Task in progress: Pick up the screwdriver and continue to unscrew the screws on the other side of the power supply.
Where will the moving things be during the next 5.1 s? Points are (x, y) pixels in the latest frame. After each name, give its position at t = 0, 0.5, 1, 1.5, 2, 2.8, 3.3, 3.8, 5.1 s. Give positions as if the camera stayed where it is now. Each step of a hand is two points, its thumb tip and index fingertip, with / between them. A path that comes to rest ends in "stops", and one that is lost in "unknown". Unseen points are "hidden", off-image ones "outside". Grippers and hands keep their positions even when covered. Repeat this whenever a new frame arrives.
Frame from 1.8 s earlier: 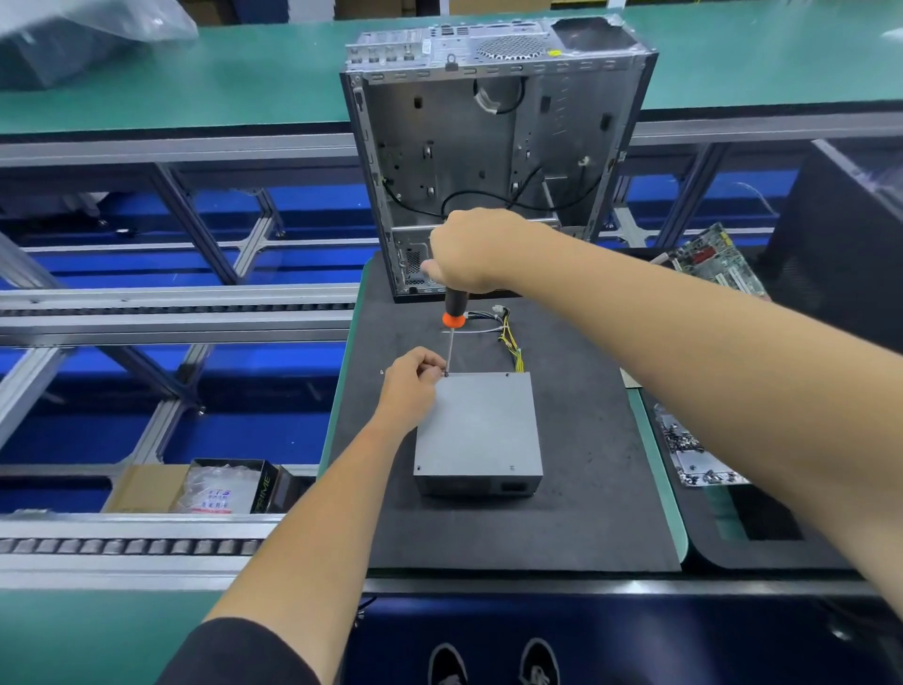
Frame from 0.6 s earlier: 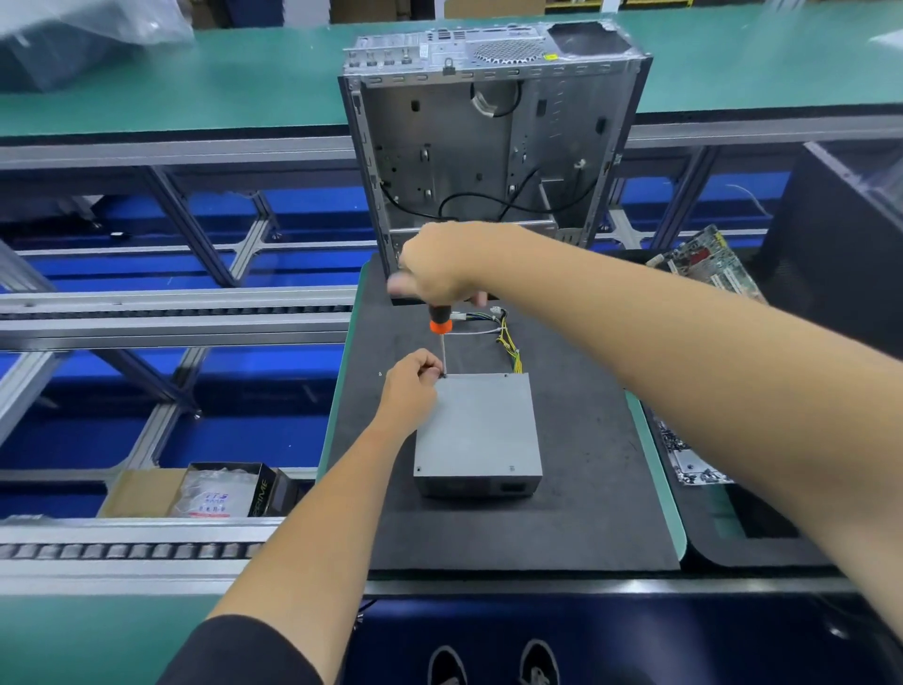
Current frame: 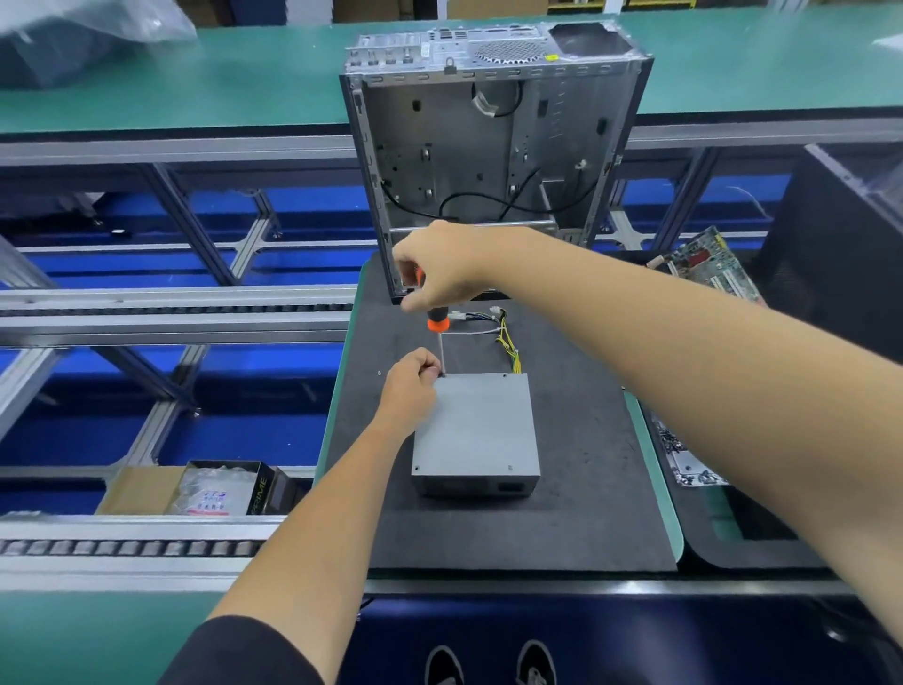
right hand: (409, 295)/(426, 284) (429, 304)/(422, 288) (447, 290)/(424, 271) (435, 284)/(432, 276) (427, 275)/(437, 272) (427, 297)/(427, 289) (444, 287)/(435, 277) (423, 270)/(439, 269) (416, 264)/(441, 270)

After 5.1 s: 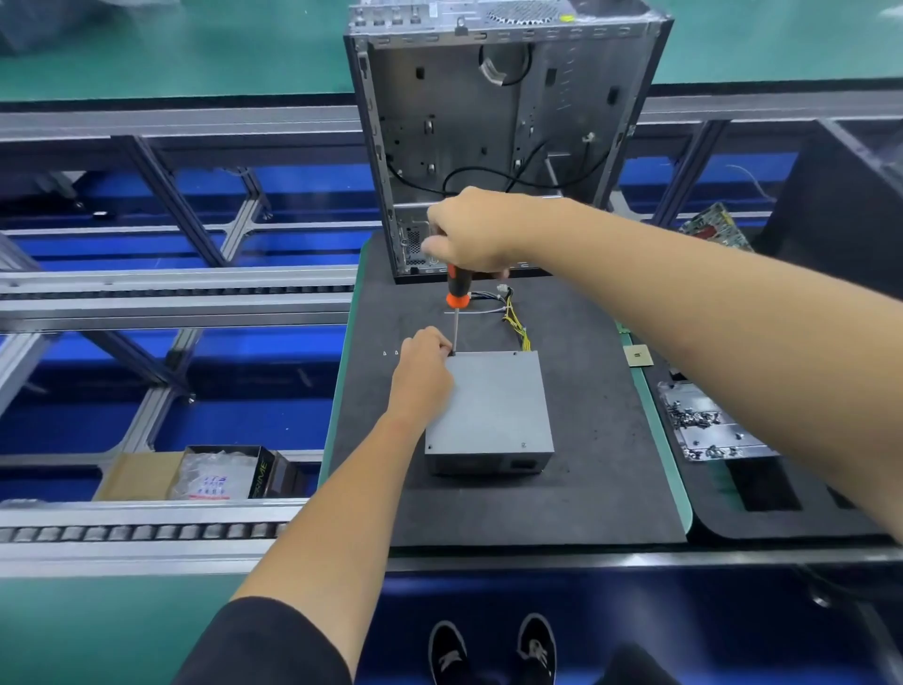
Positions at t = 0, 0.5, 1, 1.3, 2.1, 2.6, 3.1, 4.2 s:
orange and black screwdriver: (459, 291) (461, 290) (489, 270) (488, 281) (495, 289) (480, 281) (479, 282) (473, 282)
left hand: (430, 355)/(447, 350) (427, 359)/(448, 351) (442, 356)/(455, 354) (441, 365)/(456, 356) (452, 354)/(458, 353) (447, 347)/(452, 340) stops
right hand: (430, 237)/(455, 244) (445, 255)/(451, 242) (478, 234)/(482, 226) (478, 246)/(481, 238) (481, 260)/(488, 253) (469, 257)/(477, 247) (466, 259)/(479, 249) (461, 257)/(471, 246)

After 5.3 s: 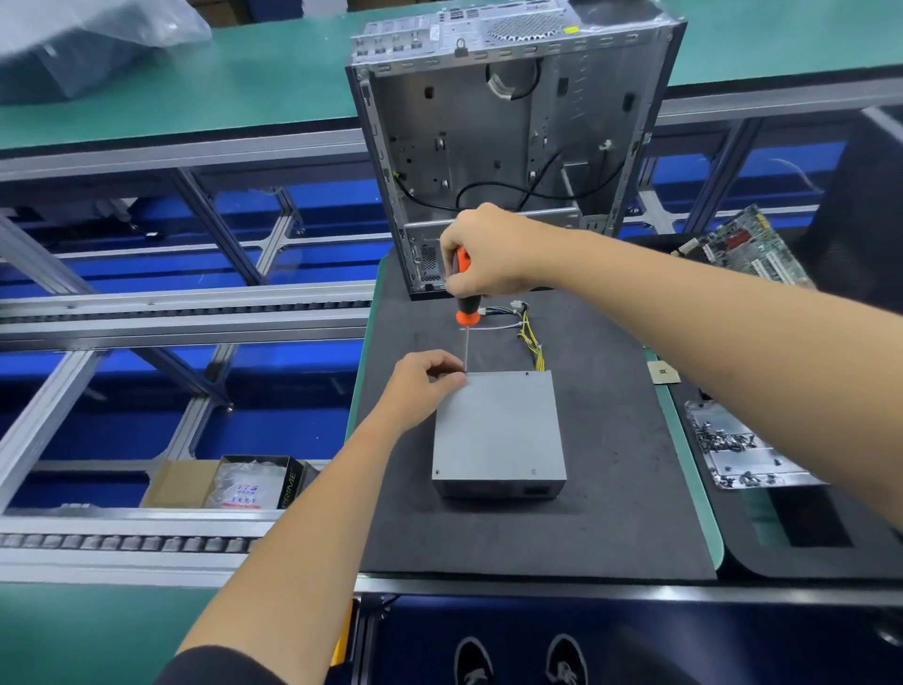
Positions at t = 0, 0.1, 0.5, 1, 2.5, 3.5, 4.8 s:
left hand: (462, 373)/(467, 371) (463, 371)/(467, 371) (451, 369)/(462, 372) (455, 368)/(466, 367) (451, 372)/(470, 366) (439, 379)/(457, 375) (441, 377)/(457, 374)
right hand: (451, 281)/(456, 279) (447, 279)/(460, 275) (446, 277)/(466, 275) (443, 286)/(455, 276) (452, 283)/(438, 290) (438, 295)/(442, 281) (436, 295)/(432, 276)

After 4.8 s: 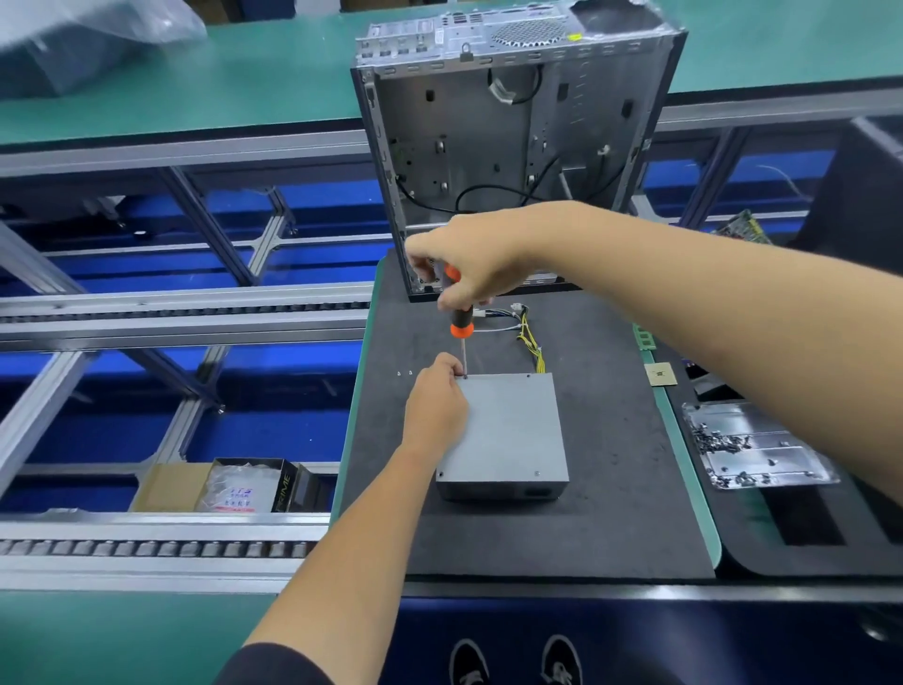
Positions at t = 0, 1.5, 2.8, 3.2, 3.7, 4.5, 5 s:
right hand: (442, 297)/(438, 279) (466, 294)/(447, 289) (435, 284)/(464, 282) (435, 268)/(480, 275) (423, 267)/(468, 272) (420, 275)/(465, 277) (430, 264)/(464, 265)

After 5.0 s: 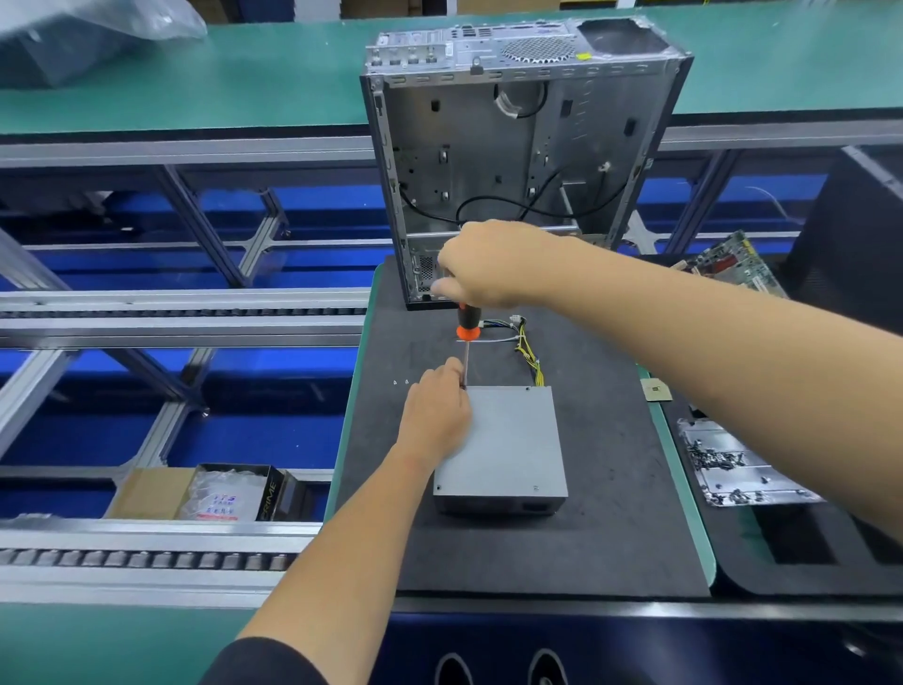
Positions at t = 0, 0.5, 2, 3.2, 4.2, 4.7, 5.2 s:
orange and black screwdriver: (468, 322) (466, 329) (508, 330) (483, 324) (482, 321) (474, 325) (481, 321)
left hand: (448, 384)/(457, 386) (449, 386)/(457, 386) (459, 373)/(452, 383) (457, 384)/(466, 387) (456, 383)/(468, 380) (453, 382)/(465, 383) (462, 372)/(468, 379)
right hand: (436, 275)/(469, 277) (456, 312)/(443, 294) (496, 303)/(507, 300) (470, 297)/(481, 291) (471, 277)/(491, 282) (454, 284)/(473, 288) (470, 277)/(489, 277)

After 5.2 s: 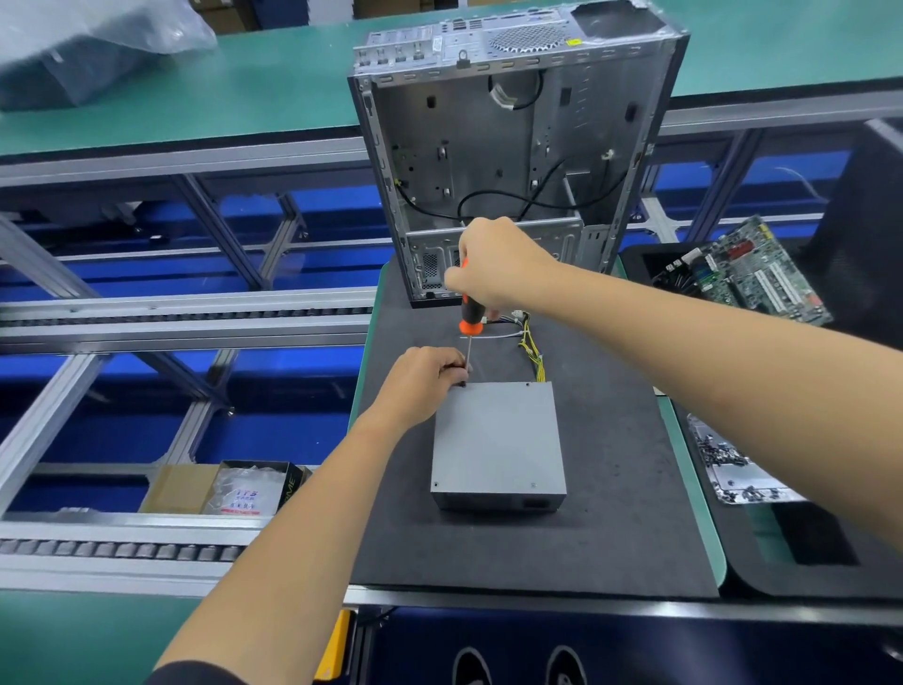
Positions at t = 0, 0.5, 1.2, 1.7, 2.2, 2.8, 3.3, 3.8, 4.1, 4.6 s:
orange and black screwdriver: (471, 318) (473, 322) (451, 329) (457, 321) (447, 326) (458, 324) (460, 321) (459, 322) stops
left hand: (459, 369)/(466, 375) (454, 378)/(464, 380) (433, 396)/(449, 410) (437, 391)/(437, 410) (434, 395)/(437, 409) (435, 391)/(436, 413) (435, 392)/(438, 413) (434, 391)/(436, 414) (436, 394)/(438, 413) (442, 396)/(441, 384)
right hand: (460, 273)/(477, 273) (467, 302)/(462, 302) (447, 317)/(444, 322) (411, 296)/(455, 295) (448, 313)/(421, 294) (448, 308)/(437, 291) (436, 280)/(450, 283) (423, 276)/(451, 278) (442, 310)/(425, 303) (432, 308)/(438, 300)

